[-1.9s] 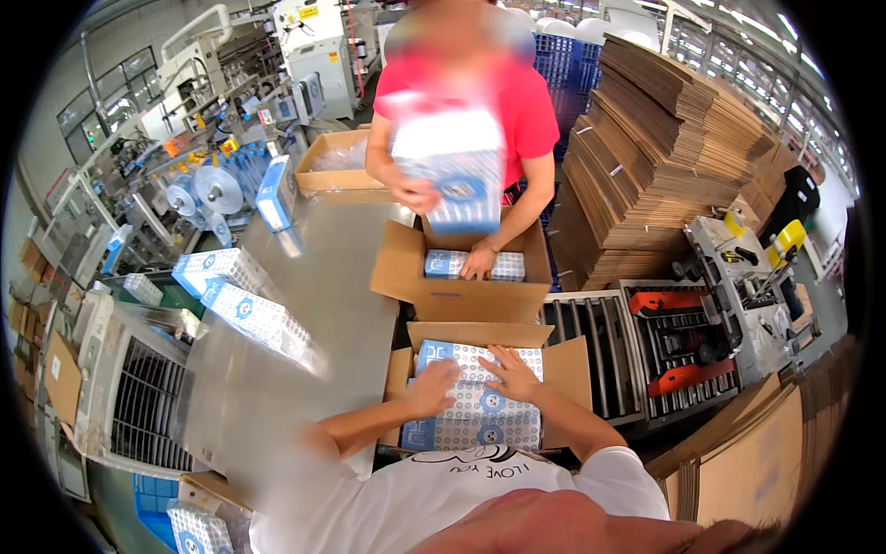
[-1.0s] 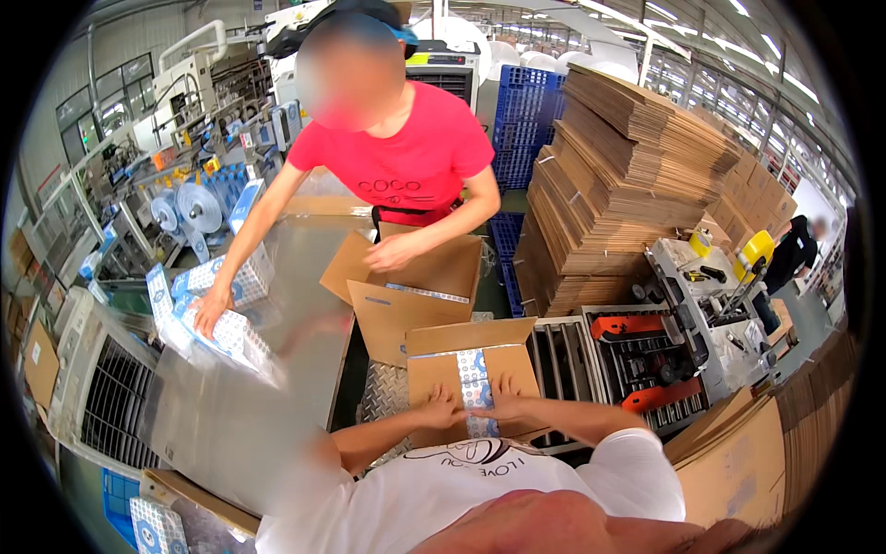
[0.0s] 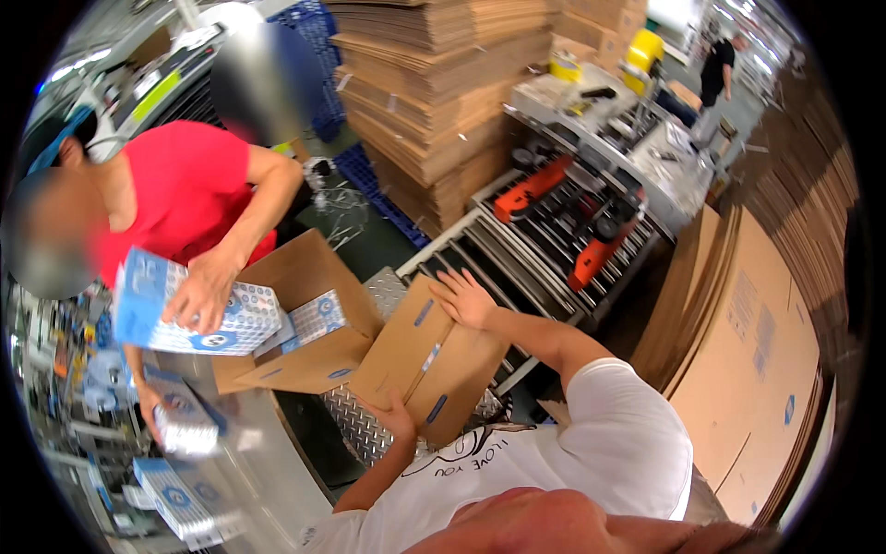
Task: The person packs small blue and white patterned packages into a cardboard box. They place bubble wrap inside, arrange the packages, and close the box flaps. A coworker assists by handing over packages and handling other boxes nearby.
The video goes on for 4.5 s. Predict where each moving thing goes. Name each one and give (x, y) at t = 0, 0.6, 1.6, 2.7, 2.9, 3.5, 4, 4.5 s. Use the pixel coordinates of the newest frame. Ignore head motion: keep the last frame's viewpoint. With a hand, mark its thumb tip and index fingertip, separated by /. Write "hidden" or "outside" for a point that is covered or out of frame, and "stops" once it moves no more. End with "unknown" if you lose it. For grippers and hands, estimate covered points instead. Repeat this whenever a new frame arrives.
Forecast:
cardboard box: (429, 360) (537, 226) (597, 291) hidden hidden hidden hidden hidden
cardboard box: (750, 363) (750, 363) (782, 395) (387, 408) (397, 393) (388, 394) (382, 388) (355, 392)
left hand: (397, 390)/(362, 390) (508, 248)/(470, 244) (427, 382)/(423, 358) (261, 418)/(245, 400) (325, 427)/(308, 401) (378, 423)/(369, 405) (338, 413)/(304, 389) (278, 413)/(265, 402)
right hand: (445, 305)/(435, 284) (537, 232)/(536, 207) (722, 374)/(735, 351) (450, 346)/(460, 324) (491, 295)/(543, 272) (416, 424)/(425, 385) (373, 370)/(325, 325) (420, 327)/(427, 308)

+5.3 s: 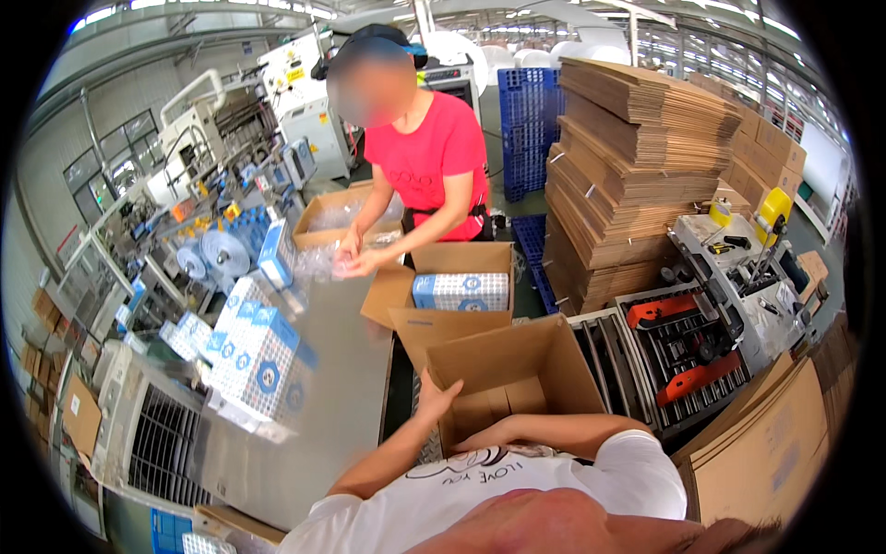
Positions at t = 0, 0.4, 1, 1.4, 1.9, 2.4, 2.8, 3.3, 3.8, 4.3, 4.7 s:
cardboard box: (509, 388) (509, 393) (455, 409) (443, 409) (458, 414) stops
blue and white tissue pack: (259, 364) (259, 364) (259, 364) (259, 364) (265, 413) (321, 388) (510, 430) (474, 438) hidden hidden hidden
blue and white tissue pack: (235, 346) (235, 346) (235, 346) (235, 346) (277, 378) (262, 329) (454, 383) hidden hidden hidden hidden
blue and white tissue pack: hidden hidden hidden hidden (244, 361) (244, 361) (244, 361) (260, 382) (337, 449) (215, 419) (245, 415)
blue and white tissue pack: hidden hidden hidden hidden hidden hidden hidden (204, 342) (204, 342) (207, 351) (221, 359)
left hand: (457, 380)/(433, 362) (432, 397)/(405, 375) (383, 388)/(379, 400) (242, 376)/(222, 374) (333, 438)/(309, 411) (340, 402)/(320, 367) (478, 454)/(487, 425) (275, 374)/(258, 364) (319, 465)/(308, 426) (178, 451)/(180, 444) (207, 452)/(216, 440)
right hand: (456, 465)/(448, 463) (572, 389)/(585, 359) (511, 423)/(534, 394) (412, 384)/(407, 363) (343, 383)/(327, 352) (352, 326)/(319, 276) (503, 406)/(475, 369) (438, 429)/(446, 430) (324, 435)/(323, 438) (228, 343)/(225, 328) (251, 354)/(229, 335)

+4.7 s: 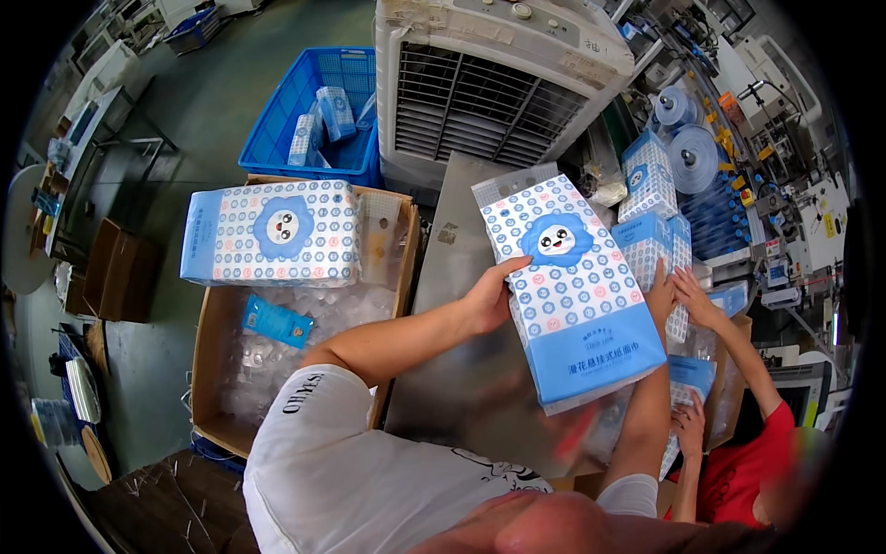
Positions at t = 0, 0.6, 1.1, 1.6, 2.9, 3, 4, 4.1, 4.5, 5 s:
blue and white tissue pack: (568, 288) (598, 305) outside (471, 534) (498, 548) (498, 548) (498, 548) (498, 548) hidden hidden
blue and white tissue pack: (644, 263) (600, 454) outside (511, 513) (532, 528) (533, 529) (533, 529) (533, 529) hidden hidden
clear plastic wrap packet: hidden hidden hidden hidden (472, 434) (496, 450) hidden hidden hidden hidden
blue and white tissue pack: hidden hidden hidden hidden (650, 411) (650, 411) (650, 411) (650, 411) (614, 414) (538, 440)
blue and white tissue pack: hidden hidden hidden hidden (663, 323) (663, 323) (663, 323) (663, 323) (677, 329) (629, 399)
left hand: (525, 257)/(541, 262) (566, 297)/(598, 303) outside (454, 533)/(477, 526) (483, 424)/(498, 403) (507, 440)/(522, 420) (554, 477)/(565, 467) (590, 435)/(609, 422) (542, 438)/(564, 393) (502, 435)/(550, 419)
right hand: (635, 286)/(662, 258) (596, 441)/(651, 413) outside (504, 504)/(524, 491) (543, 497)/(547, 479) (540, 501)/(547, 478) (533, 506)/(546, 497) (541, 493)/(554, 482) (636, 359)/(657, 349) (613, 428)/(654, 415)

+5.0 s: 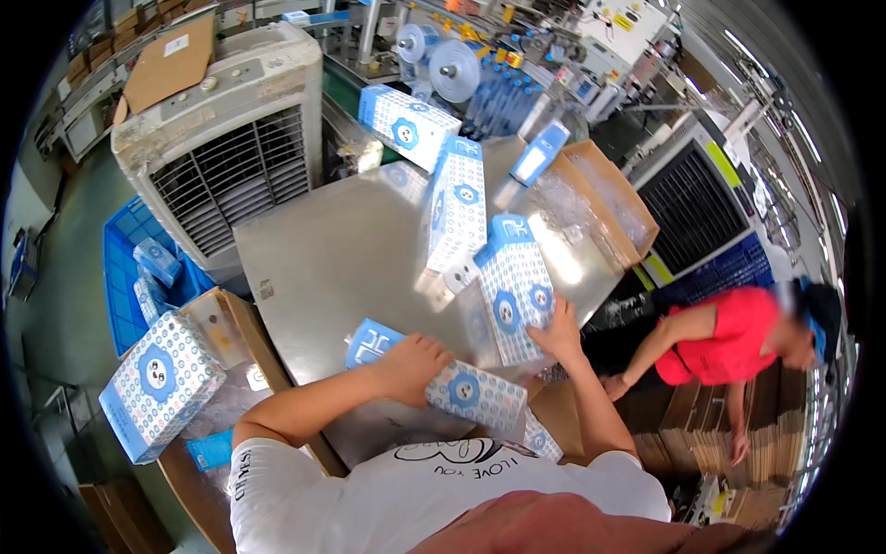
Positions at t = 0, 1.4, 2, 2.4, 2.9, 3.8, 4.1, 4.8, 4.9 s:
cardboard box: (554, 422) (551, 457) (583, 468) (588, 471) (574, 476) (649, 525) (669, 544) stops
blue and white tissue pack: (440, 381) (505, 475) hidden hidden hidden hidden hidden hidden hidden
blue and white tissue pack: (516, 288) (559, 437) (588, 452) hidden hidden hidden hidden hidden hidden
left hand: (427, 399)/(453, 357) (520, 424)/(537, 401) (564, 450)/(575, 428) (552, 450)/(562, 430) (554, 430)/(554, 408) (623, 499)/(615, 490) (507, 496)/(501, 495) (548, 499)/(557, 496) (581, 507)/(602, 499)
right hand: (527, 319)/(552, 281) (581, 491)/(583, 494) (567, 479)/(589, 471) (591, 476)/(622, 451) (595, 480)/(604, 474) (623, 515)/(634, 509) outside unknown

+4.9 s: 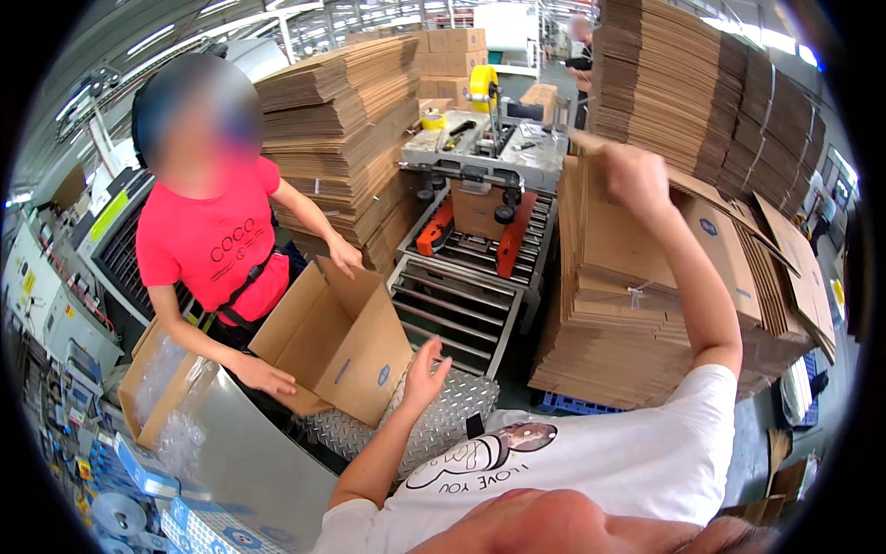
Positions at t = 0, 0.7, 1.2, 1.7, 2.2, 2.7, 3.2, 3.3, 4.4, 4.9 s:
cardboard box: (671, 180) (402, 363) (392, 352) (386, 380) (383, 401) (397, 402) (385, 399) (392, 360) (410, 426) (390, 404)
left hand: (451, 363)/(435, 339) (345, 422)/(332, 414) (348, 369)/(326, 351) (326, 405)/(322, 417) (368, 436)/(320, 438) (350, 438)/(321, 442) (341, 493)/(341, 484) (337, 468)/(344, 451) (376, 482)/(352, 472) outside
right hand: (605, 170)/(605, 168) (436, 238)/(440, 224) (425, 256)/(453, 224) (431, 321)/(395, 299) (424, 367)/(377, 354) (392, 308)/(391, 303) (440, 299)/(441, 304) (434, 233)/(428, 243) (434, 369)/(418, 346) (430, 377)/(400, 356)

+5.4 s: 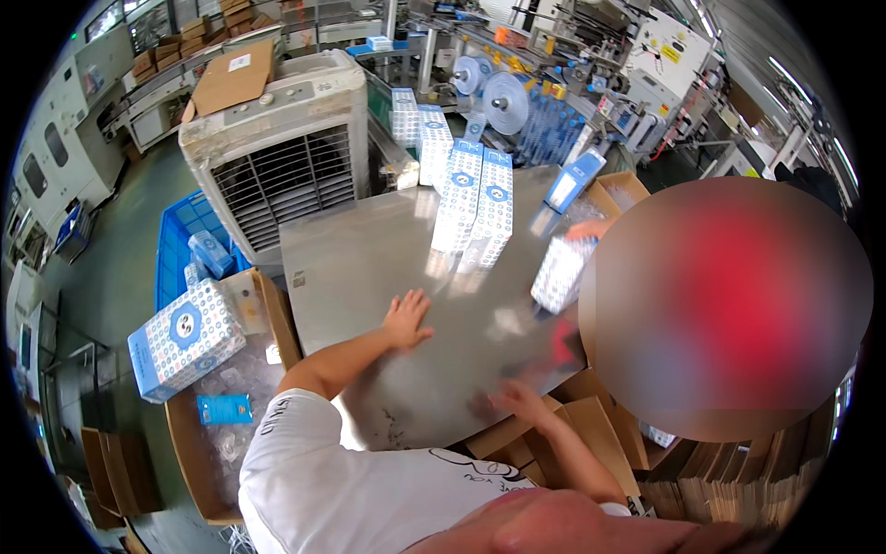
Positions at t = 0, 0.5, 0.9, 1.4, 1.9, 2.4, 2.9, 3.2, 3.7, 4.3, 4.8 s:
blue and white tissue pack: (458, 197) (471, 193) (469, 315) (526, 395) (509, 514) (510, 474) hidden hidden hidden hidden hidden
blue and white tissue pack: (493, 208) (506, 198) (491, 245) (590, 328) (582, 481) hidden hidden hidden hidden hidden hidden
blue and white tissue pack: (404, 116) (404, 116) (404, 116) (404, 116) (404, 116) (469, 196) (440, 230) (440, 330) (568, 484) (489, 505) (508, 477)
blue and white tissue pack: (433, 145) (433, 145) (433, 145) (433, 145) (433, 145) (494, 224) (484, 228) (474, 287) (607, 363) (525, 461) (528, 452)
left hand: (432, 332)/(423, 298) (492, 245)/(469, 221) (499, 399)/(512, 366) (518, 416)/(551, 377) (478, 505)/(499, 496) (450, 207)/(424, 188) (480, 347)/(466, 302) (456, 373)/(493, 341) (552, 504)/(614, 461) (488, 499)/(507, 478) (314, 468)/(288, 442)
right hand: (496, 399)/(494, 383) (533, 232)/(548, 234) (542, 316)/(572, 296) (603, 333)/(630, 295) (538, 511)/(556, 472) (520, 421)/(517, 408) (505, 300)/(535, 274) (495, 304)/(523, 260) (620, 416)/(676, 352) (505, 462)/(515, 433) (515, 469)/(516, 460)

